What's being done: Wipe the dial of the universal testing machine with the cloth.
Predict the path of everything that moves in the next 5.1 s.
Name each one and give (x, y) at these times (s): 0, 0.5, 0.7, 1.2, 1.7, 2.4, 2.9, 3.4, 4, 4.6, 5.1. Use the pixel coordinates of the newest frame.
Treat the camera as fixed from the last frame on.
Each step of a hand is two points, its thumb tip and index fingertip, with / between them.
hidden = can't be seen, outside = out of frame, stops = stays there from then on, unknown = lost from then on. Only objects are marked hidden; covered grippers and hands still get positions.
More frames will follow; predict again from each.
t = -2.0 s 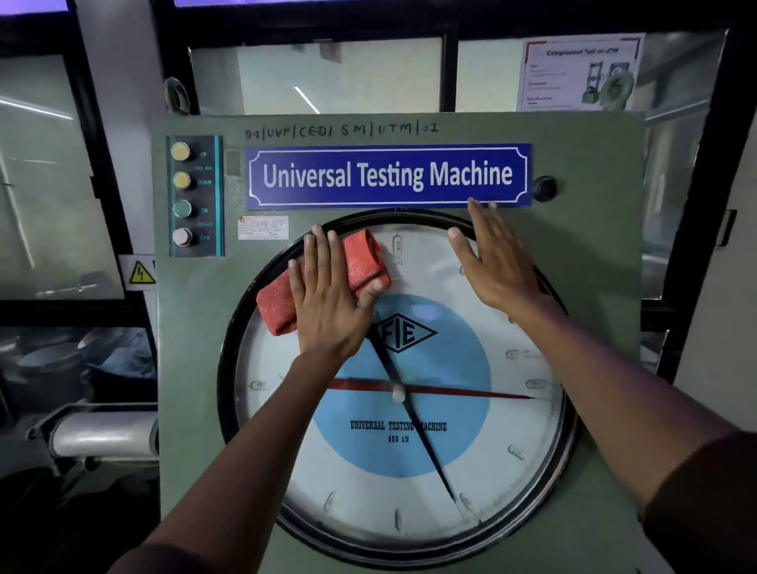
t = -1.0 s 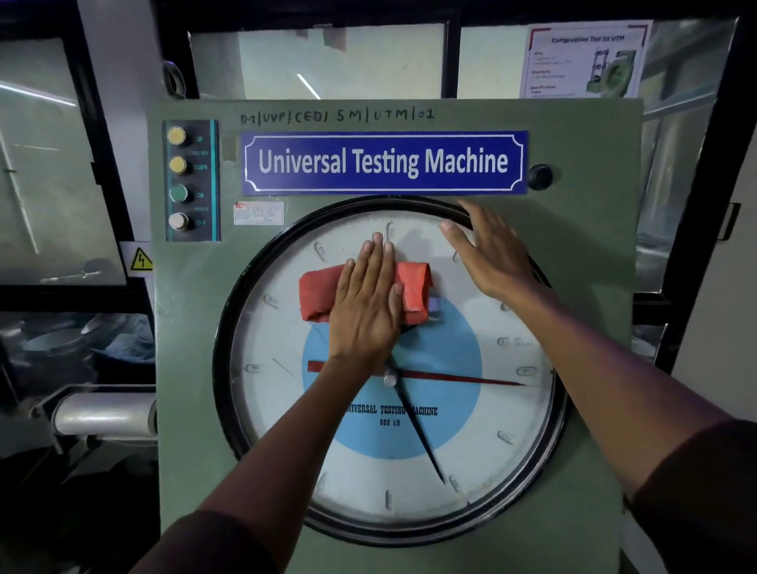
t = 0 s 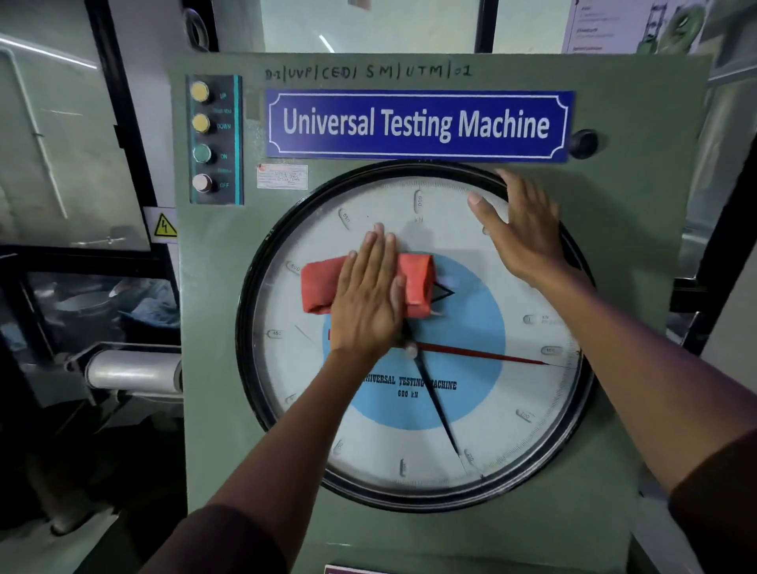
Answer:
red cloth: (367, 285) (378, 279) (350, 228) (297, 359) (327, 272) (329, 256) (306, 368) (313, 298) (329, 252) (322, 258) (492, 340)
left hand: (390, 272)/(377, 233) (404, 269)/(391, 230) (372, 214)/(351, 178) (320, 347)/(302, 311) (353, 261)/(335, 223) (359, 244)/(340, 207) (328, 356)/(305, 321) (340, 278)/(316, 246) (348, 244)/(325, 210) (350, 237)/(321, 207) (519, 357)/(532, 316)
right hand: (477, 195)/(498, 174) (475, 198)/(498, 174) (472, 199)/(498, 172) (465, 200)/(499, 175) (453, 207)/(505, 173) (455, 203)/(504, 174) (459, 203)/(504, 174) (465, 200)/(503, 175) (500, 196)/(509, 181) (548, 198)/(533, 191) (548, 197)/(526, 197)

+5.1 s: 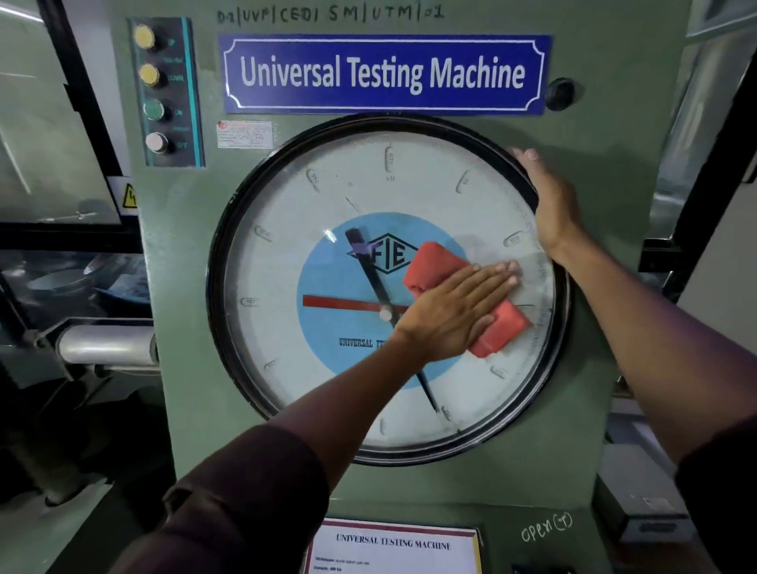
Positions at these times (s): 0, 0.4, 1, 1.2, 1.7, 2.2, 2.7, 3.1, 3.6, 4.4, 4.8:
red cloth: (466, 299) (311, 222) (271, 248) (320, 183) (366, 231) (358, 242) (362, 223) (378, 236) (366, 266) (376, 258) (381, 247)
left hand: (492, 315)/(505, 275) (337, 208)/(315, 172) (292, 229)/(262, 194) (349, 167)/(323, 124) (394, 233)/(391, 188) (385, 245)/(393, 202) (392, 222)/(400, 175) (401, 231)/(410, 183) (394, 273)/(399, 229) (403, 266)/(408, 215) (410, 249)/(407, 198)
right hand: (522, 150)/(501, 152) (514, 157)/(503, 147) (507, 161)/(509, 148) stops

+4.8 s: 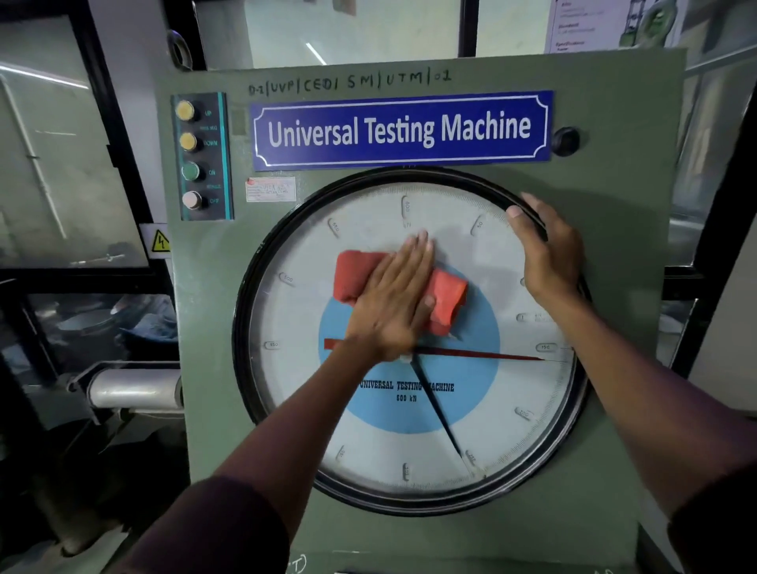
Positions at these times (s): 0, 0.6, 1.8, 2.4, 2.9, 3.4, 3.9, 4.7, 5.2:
red cloth: (400, 290) (381, 305) (365, 250) (285, 194) (378, 157) (526, 198) (417, 164) (289, 202) (498, 184)
left hand: (427, 291)/(423, 243) (408, 303)/(400, 259) (386, 280)/(394, 229) (300, 179)/(289, 192) (415, 142)/(405, 161) (557, 218)/(548, 204) (441, 158)/(432, 151) (323, 176)/(314, 183) (528, 226)/(528, 179)
right hand: (517, 208)/(520, 195) (513, 204)/(520, 194) (516, 208)/(520, 191) (519, 207)/(519, 191) (584, 196)/(565, 196) (591, 212)/(574, 230) (545, 202)/(532, 204) (542, 196)/(533, 197) (568, 189)/(544, 198)

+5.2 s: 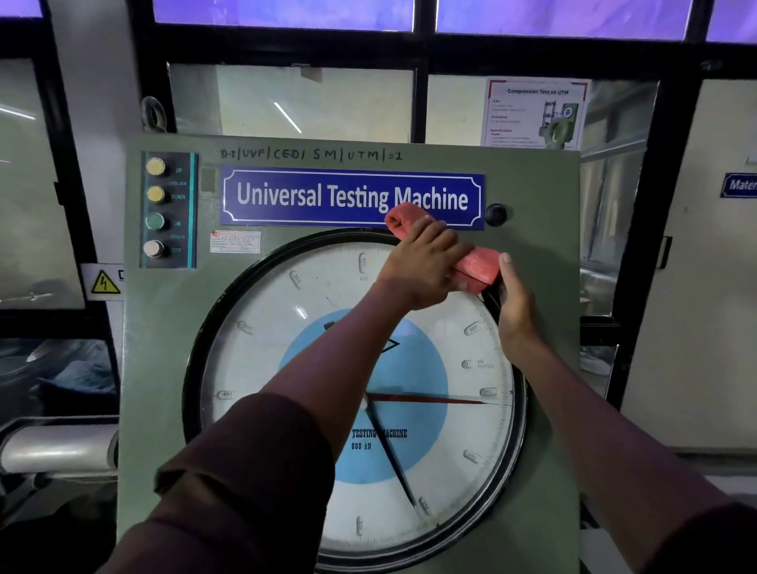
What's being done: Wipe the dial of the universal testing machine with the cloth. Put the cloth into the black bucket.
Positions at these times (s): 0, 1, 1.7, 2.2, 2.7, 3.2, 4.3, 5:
red cloth: (442, 247) (229, 268) (68, 227) outside hidden hidden hidden hidden
left hand: (467, 284)/(466, 245) (233, 283)/(228, 268) (46, 250)/(95, 188) outside unknown
right hand: (498, 255)/(480, 260) (401, 269)/(436, 238) (252, 248)/(311, 187) outside outside unknown

